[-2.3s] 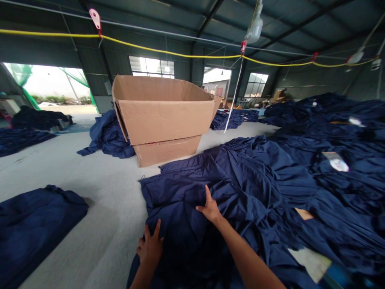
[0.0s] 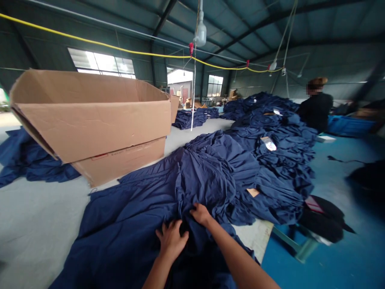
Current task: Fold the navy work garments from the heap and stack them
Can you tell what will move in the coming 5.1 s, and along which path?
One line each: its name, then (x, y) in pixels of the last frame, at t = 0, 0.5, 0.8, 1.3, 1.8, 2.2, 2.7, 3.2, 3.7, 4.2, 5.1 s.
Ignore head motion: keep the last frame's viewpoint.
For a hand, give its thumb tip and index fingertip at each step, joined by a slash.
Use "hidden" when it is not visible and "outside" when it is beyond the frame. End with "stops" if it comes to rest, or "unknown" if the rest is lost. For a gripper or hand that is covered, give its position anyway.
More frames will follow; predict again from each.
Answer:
navy work garment: (144, 237) (144, 224) (145, 220) (148, 219) (150, 225) (164, 215) (153, 220) (142, 233) (135, 261) (131, 268) (136, 271)
left hand: (186, 234)/(183, 221) (163, 218)/(162, 209) (169, 215)/(168, 201) (189, 228)/(193, 212) (192, 216)/(196, 197) (196, 217)/(193, 199) (154, 228)/(156, 220) (148, 225)/(150, 221) (89, 263)/(91, 259) outside/(54, 279) outside

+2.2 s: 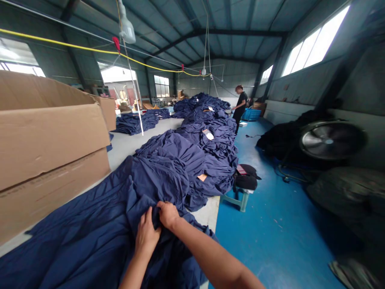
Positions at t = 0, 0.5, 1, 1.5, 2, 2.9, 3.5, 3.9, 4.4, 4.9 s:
navy work garment: (114, 245) (100, 260) (80, 288) outside outside outside outside outside outside outside
left hand: (155, 225)/(149, 208) (102, 269)/(106, 257) (91, 271)/(96, 264) outside outside outside outside outside outside outside
right hand: (160, 215)/(154, 210) (146, 248)/(146, 217) (107, 261)/(98, 233) outside/(117, 250) (145, 257)/(129, 249) (151, 288)/outside (141, 253)/(141, 266) outside/(116, 279) (139, 286)/(127, 269) outside

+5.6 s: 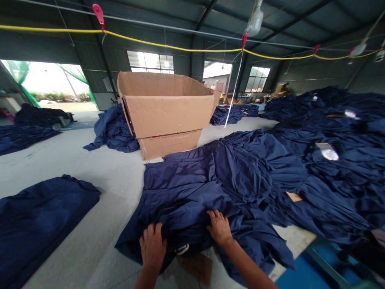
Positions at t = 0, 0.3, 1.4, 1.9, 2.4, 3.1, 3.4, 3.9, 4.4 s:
navy work garment: (177, 210) (178, 211) (178, 211) (174, 206) (175, 206) (179, 191) (180, 185) (181, 184) (183, 206)
left hand: (159, 239)/(161, 227) (157, 234)/(158, 228) (166, 224)/(171, 219) (175, 224)/(181, 208) (181, 229)/(179, 213) (177, 185)/(177, 180) (169, 168)/(173, 164) (168, 164)/(169, 163) (159, 193)/(167, 185)
right hand: (212, 226)/(208, 212) (214, 229)/(208, 217) (206, 205)/(203, 203) (193, 204)/(190, 197) (193, 216)/(192, 204) (197, 178)/(196, 174) (196, 164)/(194, 163) (197, 163)/(197, 163) (211, 181)/(207, 182)

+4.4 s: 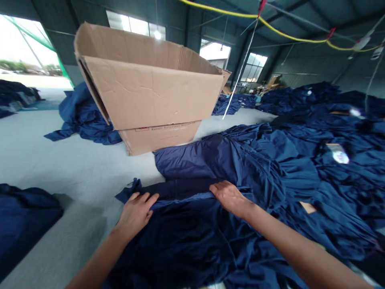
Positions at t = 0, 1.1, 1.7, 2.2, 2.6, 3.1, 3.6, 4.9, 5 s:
navy work garment: (180, 229) (164, 264) outside outside outside outside outside hidden hidden
left hand: (147, 209)/(158, 195) (123, 276)/(139, 256) (100, 282)/(121, 255) (162, 256)/(163, 257) (149, 272)/(154, 262) outside/(116, 265) outside unknown
right hand: (218, 193)/(211, 193) (226, 250)/(209, 237) (214, 235)/(200, 225) (185, 250)/(177, 245) (174, 267)/(164, 265) (208, 246)/(200, 223) (202, 231)/(206, 214) outside outside

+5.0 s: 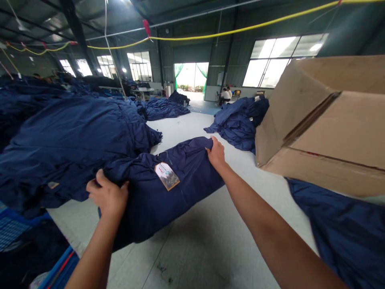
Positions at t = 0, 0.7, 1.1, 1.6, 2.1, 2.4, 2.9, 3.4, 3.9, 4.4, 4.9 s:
navy work garment: (165, 186) (163, 180) (273, 197) stops
navy work garment: (346, 233) (346, 233) (346, 233) (346, 233) (329, 256) (339, 252) (277, 264) (297, 273) (295, 274) (287, 271) (297, 279)
left hand: (127, 181)/(101, 172) (161, 184)/(157, 178) (239, 239)/(246, 233) outside outside outside (283, 262)/(283, 246) outside/(324, 258) (323, 254)/(319, 231) (322, 279)/(320, 264) (309, 247)/(310, 241)
right hand: (207, 148)/(210, 139) (195, 173)/(196, 166) (258, 218)/(254, 203) outside outside outside outside outside outside outside outside

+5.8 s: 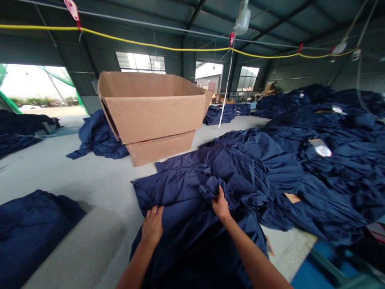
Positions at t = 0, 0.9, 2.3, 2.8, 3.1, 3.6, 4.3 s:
left hand: (156, 225)/(164, 210) (161, 256)/(163, 238) (214, 217)/(206, 198) unknown
right hand: (214, 199)/(220, 187) (203, 212)/(202, 200) (226, 202)/(218, 199) (205, 194)/(197, 183) (215, 241)/(201, 208) (240, 220)/(227, 204) (212, 218)/(209, 202)

